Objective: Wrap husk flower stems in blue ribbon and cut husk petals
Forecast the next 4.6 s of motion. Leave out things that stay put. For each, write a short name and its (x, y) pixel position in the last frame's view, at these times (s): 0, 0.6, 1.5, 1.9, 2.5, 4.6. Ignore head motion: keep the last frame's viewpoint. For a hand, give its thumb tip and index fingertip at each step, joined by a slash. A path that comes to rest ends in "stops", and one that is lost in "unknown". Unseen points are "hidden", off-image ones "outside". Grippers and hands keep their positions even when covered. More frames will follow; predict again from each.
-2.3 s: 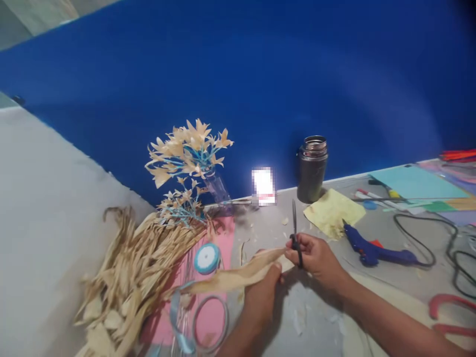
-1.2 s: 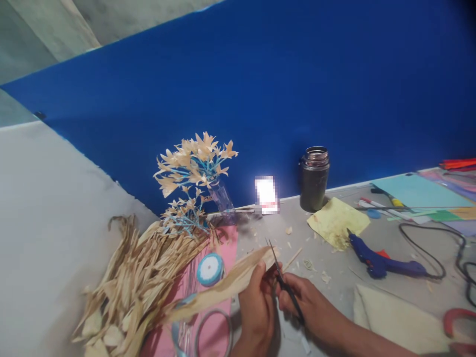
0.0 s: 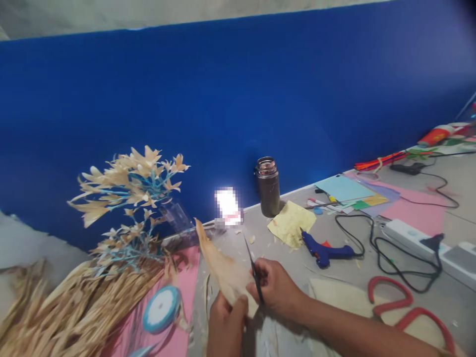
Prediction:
black-handled scissors: (254, 272) (253, 278) (250, 280) (249, 278) (246, 279) (229, 285)
corn husk piece: (225, 272) (231, 271) (229, 266) (227, 268) (224, 276) (252, 305)
left hand: (245, 292)/(243, 289) (245, 290)/(246, 291) (248, 291)/(245, 294) (249, 288)/(245, 291) (257, 289)/(255, 290) (252, 294)/(256, 287)
right hand: (252, 291)/(252, 286) (250, 298)/(252, 291) (249, 301)/(254, 293) (249, 298)/(252, 291) (256, 289)/(254, 283) (251, 312)/(259, 317)

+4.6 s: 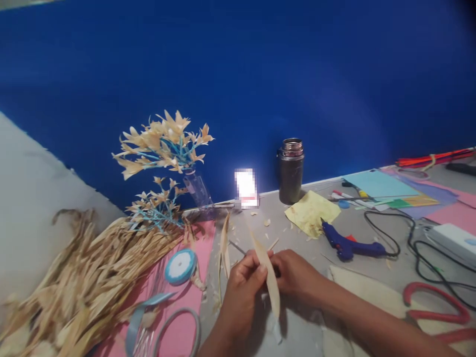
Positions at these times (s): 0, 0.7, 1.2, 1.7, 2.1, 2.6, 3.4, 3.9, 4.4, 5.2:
black-handled scissors: (244, 253) (271, 261) (271, 245) (277, 253) (278, 291) (276, 322) stops
corn husk piece: (267, 273) (257, 257) (240, 256) (296, 322) (222, 260) (238, 266) (256, 261) (260, 256) (257, 278) (243, 262)
thin wooden stick: (272, 246) (272, 246) (272, 246) (272, 246) (272, 246) (272, 246) (251, 269) (255, 277) (267, 271) (261, 259)
left hand: (268, 263)/(272, 259) (265, 257)/(266, 256) (250, 253)/(248, 255) (283, 334)/(284, 350) (233, 280)/(231, 287) (239, 288)/(240, 290) (258, 278)/(251, 277) (256, 276)/(253, 287) (263, 272)/(255, 292) (248, 275)/(242, 293)
right hand: (264, 282)/(271, 287) (271, 277)/(269, 279) (274, 254)/(281, 257) (285, 256)/(291, 258) (292, 280)/(293, 279) (268, 264)/(262, 263) (253, 271)/(262, 291) (250, 275)/(261, 290) (267, 271)/(260, 274) (256, 266)/(253, 265)

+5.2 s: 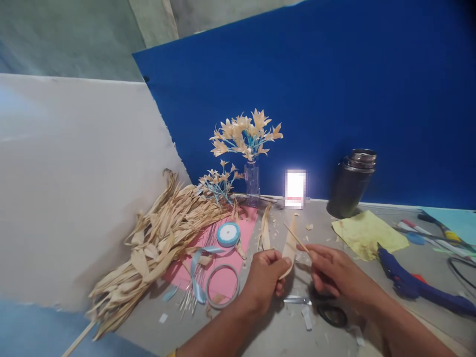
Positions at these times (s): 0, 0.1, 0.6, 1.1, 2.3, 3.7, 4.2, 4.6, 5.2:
corn husk piece: (290, 245) (293, 245) (296, 261) (281, 245) (292, 260) (291, 278) (299, 280) (296, 274) (299, 279)
thin wooden stick: (306, 250) (302, 255) (310, 263) (309, 253) (297, 261) (298, 266) (314, 271) (342, 249) (317, 270)
left hand: (295, 257)/(284, 270) (299, 260)/(287, 274) (300, 272)/(291, 286) (295, 258)/(289, 261) (296, 264)/(298, 273) (303, 270)/(306, 287) (305, 273)/(304, 291) (305, 269)/(304, 282) (306, 274)/(305, 290)
right hand: (304, 252)/(294, 253) (300, 256)/(292, 263) (302, 262)/(296, 270) (300, 256)/(297, 260) (297, 260)/(297, 276) (295, 262)/(309, 287) (306, 266)/(297, 273) (323, 240)/(317, 239) (308, 265)/(297, 271)

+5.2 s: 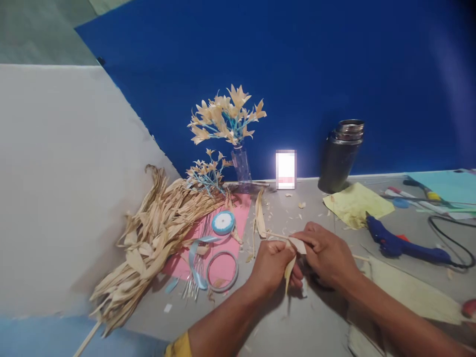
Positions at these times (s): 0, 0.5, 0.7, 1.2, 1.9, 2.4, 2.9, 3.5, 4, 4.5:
black-handled scissors: (314, 278) (314, 278) (314, 278) (314, 278) (314, 278) (314, 278) (306, 271) (307, 241) (306, 250) (308, 248)
corn husk piece: (292, 256) (284, 256) (280, 255) (291, 259) (298, 238) (287, 225) (274, 219) (264, 212) (279, 232) (276, 230)
thin wooden stick: (309, 245) (292, 245) (289, 247) (301, 247) (325, 226) (313, 215) stops
left hand: (298, 251)/(298, 265) (291, 248)/(295, 258) (287, 245)/(291, 256) (295, 255)/(296, 267) (288, 240)/(297, 248) (278, 222)/(283, 229) (284, 233)/(280, 232) (260, 224)/(253, 229) (270, 237)/(264, 241) (272, 234)/(264, 238)
right hand: (300, 242)/(290, 248) (296, 239)/(290, 225) (288, 248)/(282, 232) (295, 245)/(289, 253) (311, 218)/(306, 231) (296, 238)/(291, 243) (333, 276)/(323, 272) (317, 257)/(311, 250) (313, 270)/(310, 269) (311, 265)/(318, 270)

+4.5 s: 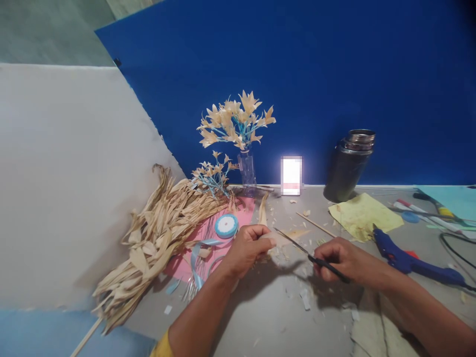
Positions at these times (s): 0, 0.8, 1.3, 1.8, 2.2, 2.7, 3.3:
black-handled scissors: (314, 259) (317, 238) (325, 235) (303, 257) (303, 257) (304, 259) (306, 267)
corn husk piece: (281, 238) (292, 251) (301, 251) (279, 223) (288, 228) (281, 235) (277, 240)
left hand: (278, 242)/(269, 245) (295, 255)/(284, 255) (292, 249)/(285, 249) (274, 233)/(267, 235) (278, 237)/(271, 239) (260, 222)/(270, 226) (277, 241)/(275, 247)
right hand: (316, 276)/(323, 281) (308, 265)/(297, 247) (307, 252)/(310, 244) (301, 279)/(306, 277) (301, 279)/(305, 279) (297, 277)/(317, 277) (309, 278)/(323, 283)

